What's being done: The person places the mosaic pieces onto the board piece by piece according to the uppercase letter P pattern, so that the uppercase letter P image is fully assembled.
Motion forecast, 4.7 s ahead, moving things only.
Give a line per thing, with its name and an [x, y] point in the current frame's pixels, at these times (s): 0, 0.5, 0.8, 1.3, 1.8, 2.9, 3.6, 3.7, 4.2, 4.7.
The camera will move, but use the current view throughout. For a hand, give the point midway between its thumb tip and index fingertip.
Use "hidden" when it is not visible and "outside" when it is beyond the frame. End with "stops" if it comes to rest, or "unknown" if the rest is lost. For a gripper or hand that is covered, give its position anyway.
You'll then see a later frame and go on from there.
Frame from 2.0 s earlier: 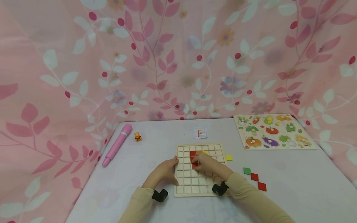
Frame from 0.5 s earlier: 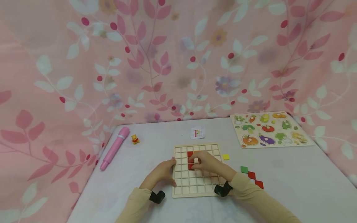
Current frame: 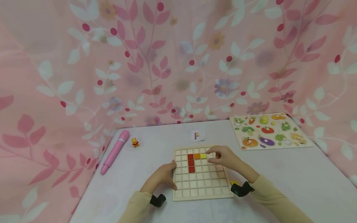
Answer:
red square tile: [252, 177] [252, 177] [252, 177] [252, 177] [252, 177] [251, 179] [249, 178] [249, 177] [241, 171] [236, 172]
right hand: [206, 159] [222, 157] [233, 160] [247, 168] [252, 177] [252, 183] [249, 182] [248, 180] [238, 174] [234, 174]

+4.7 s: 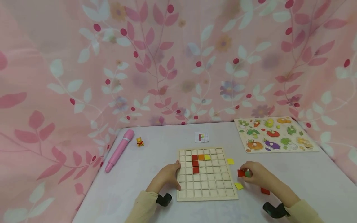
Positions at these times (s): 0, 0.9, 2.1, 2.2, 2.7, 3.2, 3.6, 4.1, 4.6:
red square tile: [241, 173] [223, 169] [198, 177] stops
right hand: [239, 176] [220, 171] [196, 178] [196, 178] [194, 179] [194, 178] [205, 169] [234, 163] [250, 171]

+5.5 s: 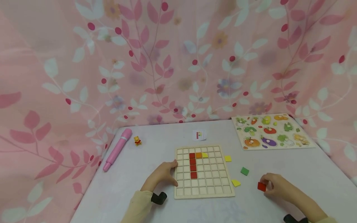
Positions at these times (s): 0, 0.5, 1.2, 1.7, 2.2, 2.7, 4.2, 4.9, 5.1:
red square tile: [262, 186] [261, 182] [243, 170] [232, 163] [220, 163] [207, 168] [194, 182] stops
right hand: [261, 191] [260, 185] [242, 173] [231, 166] [219, 166] [204, 171] [193, 184] [221, 168] [234, 166]

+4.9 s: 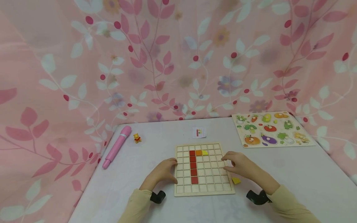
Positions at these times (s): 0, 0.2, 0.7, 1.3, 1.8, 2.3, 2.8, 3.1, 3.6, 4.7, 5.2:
green square tile: [245, 169] [245, 169] [245, 169] [245, 169] [245, 169] [245, 168] [240, 163] [236, 161] [227, 158] [207, 161] [203, 165]
right hand: [222, 166] [234, 164] [245, 170] [247, 173] [246, 171] [242, 171] [238, 166] [233, 163] [225, 160] [203, 163] [200, 166]

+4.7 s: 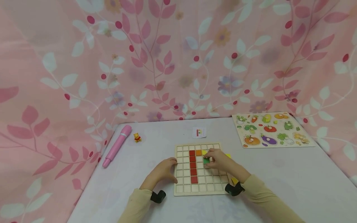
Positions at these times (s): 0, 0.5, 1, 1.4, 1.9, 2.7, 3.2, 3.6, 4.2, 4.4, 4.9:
green square tile: [206, 161] [203, 164] [201, 164] stops
right hand: [203, 163] [199, 166] [198, 166] [198, 167] [197, 166] [205, 157] [225, 159] [233, 175] [233, 182] stops

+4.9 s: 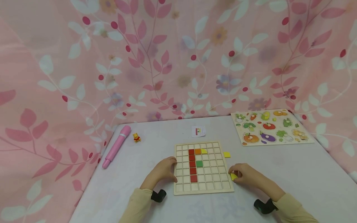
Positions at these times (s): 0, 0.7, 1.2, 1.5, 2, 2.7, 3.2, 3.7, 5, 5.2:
yellow quarter-circle tile: [234, 177] [234, 172] [226, 167] [218, 163] [210, 161] [205, 163] stops
right hand: [230, 179] [231, 175] [223, 170] [215, 166] [207, 164] [204, 165] [202, 165] [209, 158] [225, 155] [221, 153]

